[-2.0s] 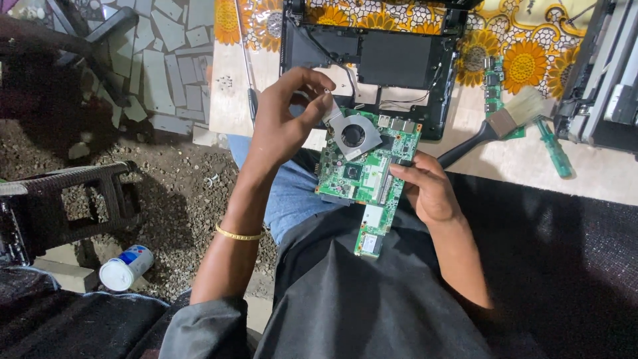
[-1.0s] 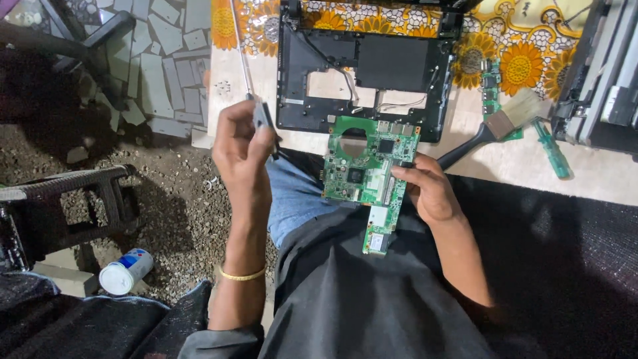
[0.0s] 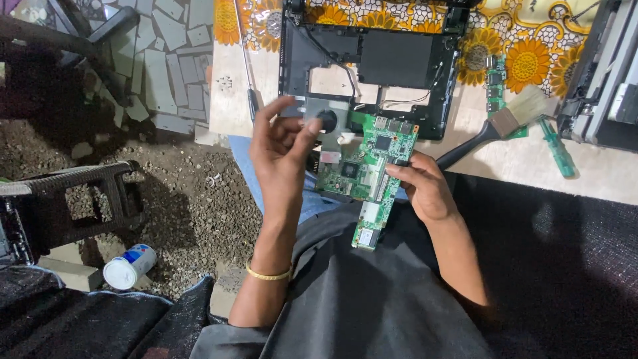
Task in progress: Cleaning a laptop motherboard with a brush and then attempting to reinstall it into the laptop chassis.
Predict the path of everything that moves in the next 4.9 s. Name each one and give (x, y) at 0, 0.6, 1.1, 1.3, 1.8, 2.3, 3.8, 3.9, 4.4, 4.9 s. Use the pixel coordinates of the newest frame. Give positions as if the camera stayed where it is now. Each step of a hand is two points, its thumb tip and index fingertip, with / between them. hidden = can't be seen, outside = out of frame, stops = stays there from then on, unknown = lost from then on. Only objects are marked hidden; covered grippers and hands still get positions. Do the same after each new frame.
silver and black cooling fan with heatsink: (327, 121) (333, 125) (346, 134) (348, 136) (346, 141) (344, 146) (338, 151) (337, 150) (344, 144) (345, 148)
left hand: (319, 121)/(295, 98) (329, 134)/(306, 131) (339, 144)/(317, 143) (341, 146)/(320, 149) (341, 171)/(339, 105) (349, 167)/(340, 123) (332, 161)/(342, 136) (337, 156)/(357, 134) (355, 164)/(344, 114) (354, 175)/(340, 129)
right hand: (377, 158)/(405, 171) (376, 161)/(399, 175) (375, 164)/(391, 178) (378, 166)/(392, 178) (392, 171)/(387, 168) (395, 170)/(391, 169) (382, 165)/(412, 182) (380, 166)/(413, 184) (393, 172)/(392, 174) (390, 174)/(386, 171)

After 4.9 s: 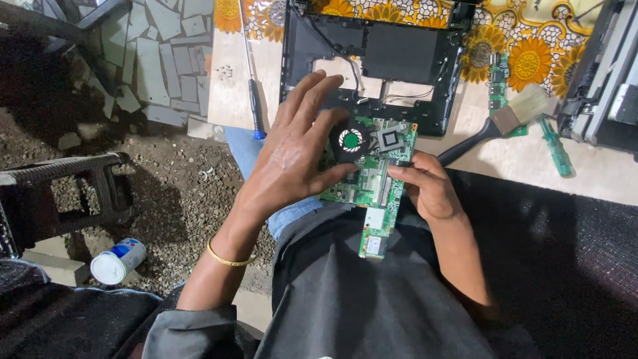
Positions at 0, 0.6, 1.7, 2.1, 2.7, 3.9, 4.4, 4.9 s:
green laptop motherboard: (371, 177) (372, 172) (374, 171) (373, 171) (374, 171) (379, 165) stops
silver and black cooling fan with heatsink: (350, 141) (353, 148) (350, 134) (345, 131) (350, 130) (326, 134) (337, 133) (349, 108)
left hand: (357, 168)/(345, 120) (373, 171)/(337, 133) (368, 153)/(332, 122) (355, 147)/(328, 116) (364, 153)/(334, 118) (328, 132)/(329, 117) (344, 148)/(329, 113) (345, 105)/(341, 86)
right hand: (392, 169)/(387, 166) (393, 164)/(392, 163) (397, 164)/(390, 155) (396, 165)/(389, 157) (396, 164)/(390, 158) (393, 154)/(413, 165) (391, 152)/(418, 172) (401, 161)/(394, 155)

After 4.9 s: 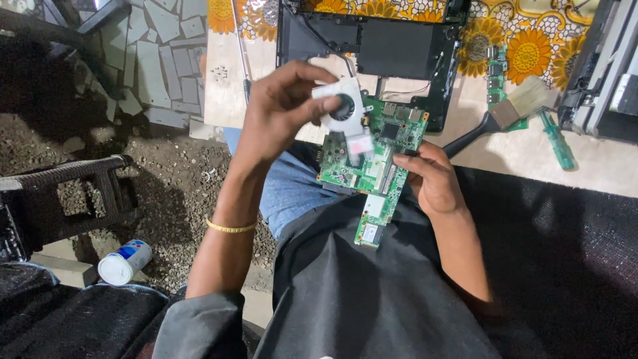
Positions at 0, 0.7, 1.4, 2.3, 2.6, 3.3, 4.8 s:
green laptop motherboard: (376, 165) (386, 171) (385, 173) (380, 180) (380, 179) (385, 174) (385, 178)
silver and black cooling fan with heatsink: (341, 107) (365, 124) (353, 125) (365, 141) (365, 141) (346, 116) (349, 135)
left hand: (337, 103)/(333, 85) (372, 107)/(377, 99) (377, 162)/(344, 91) (362, 160)/(377, 111) (374, 172)/(379, 106) (352, 142)/(352, 75) (364, 156)/(357, 95)

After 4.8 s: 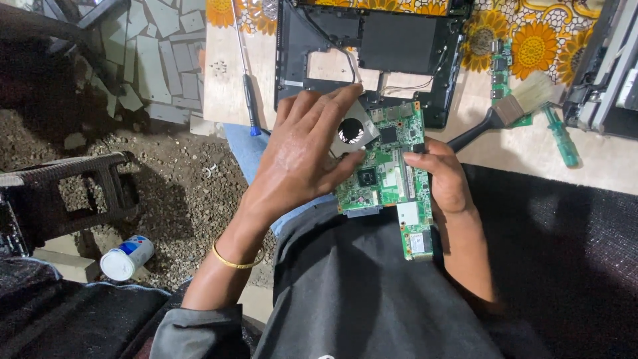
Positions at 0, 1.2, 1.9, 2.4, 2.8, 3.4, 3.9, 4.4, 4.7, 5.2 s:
green laptop motherboard: (387, 175) (377, 101) (377, 102) (371, 117) (357, 113) (388, 127) (392, 134) (400, 145) (400, 147) (349, 131)
silver and black cooling fan with heatsink: (350, 131) (332, 141) (339, 161) (308, 179) (316, 182) hidden hidden (310, 197) (323, 202) (286, 189)
left hand: (365, 153)/(358, 90) (342, 132)/(309, 122) (334, 159)/(325, 154) (328, 153)/(325, 140) (329, 150)/(330, 141) (336, 172)/(337, 160) (357, 185)/(365, 175) (326, 170)/(321, 168) (350, 172)/(350, 165) (296, 143)/(298, 159)
right hand: (409, 156)/(391, 148) (399, 140)/(418, 85) (395, 135)/(416, 110) (419, 89)/(421, 95) (401, 107)/(401, 87) (401, 113)/(390, 64) (475, 78)/(391, 62) (425, 116)/(400, 75) (430, 116)/(407, 78) (441, 157)/(439, 106)

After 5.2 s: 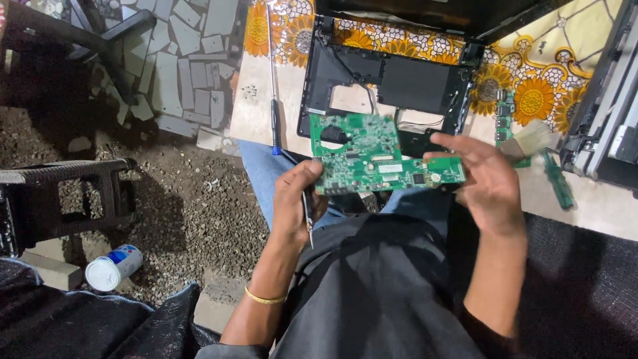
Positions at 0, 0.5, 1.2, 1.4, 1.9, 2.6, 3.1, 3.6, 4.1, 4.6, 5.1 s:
green laptop motherboard: (369, 160) (379, 136) (354, 125) (350, 125) (348, 146) (347, 132) (347, 128) (352, 135) (357, 140) (351, 139) (379, 123)
silver and black cooling fan with heatsink: (306, 208) (293, 194) (303, 207) (329, 222) (314, 224) (300, 209) (303, 207) (320, 220) (331, 228) (294, 195) (300, 185)
left hand: (319, 167)/(320, 181) (293, 145)/(300, 144) (311, 168)/(321, 165) (332, 180)/(341, 174) (305, 187)/(308, 175) (299, 172)/(310, 163) (310, 170)/(310, 159) (335, 189)/(329, 176) (349, 197)/(341, 191) (297, 150)/(296, 139) (301, 144)/(306, 131)
right hand: (455, 190)/(454, 144) (450, 135)/(448, 135) (462, 127)/(431, 111) (382, 161)/(384, 123) (395, 147)/(388, 126) (389, 130)/(384, 100) (387, 135)/(385, 107) (395, 126)/(391, 105) (398, 119)/(394, 100) (380, 173)/(390, 151) (375, 167)/(395, 144)

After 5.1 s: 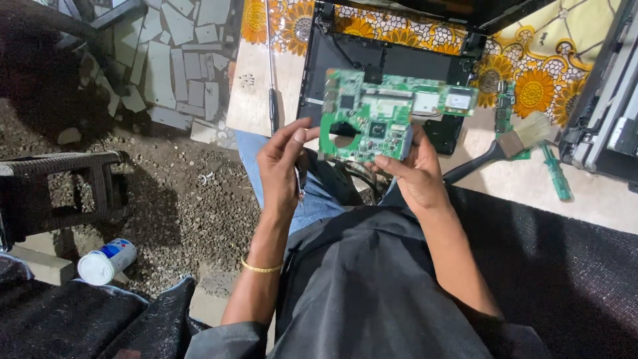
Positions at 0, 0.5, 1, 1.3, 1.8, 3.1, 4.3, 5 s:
green laptop motherboard: (380, 112) (380, 105) (372, 108) (370, 110) (368, 111) stops
silver and black cooling fan with heatsink: (299, 176) (311, 182) (302, 182) (300, 183) (299, 183) (297, 184) stops
left hand: (300, 133)/(306, 120) (319, 140)/(318, 124) (306, 142)/(310, 131) (306, 145)/(309, 133) (305, 144)/(307, 132) (302, 143)/(303, 132) (303, 142)/(303, 127) (303, 145)/(307, 133)
right hand: (375, 157)/(395, 134) (368, 149)/(390, 129) (377, 159)/(388, 141) (420, 134)/(419, 127) (449, 110)/(448, 90) (434, 115)/(438, 97) (434, 117)/(434, 96) (435, 119)/(432, 98)

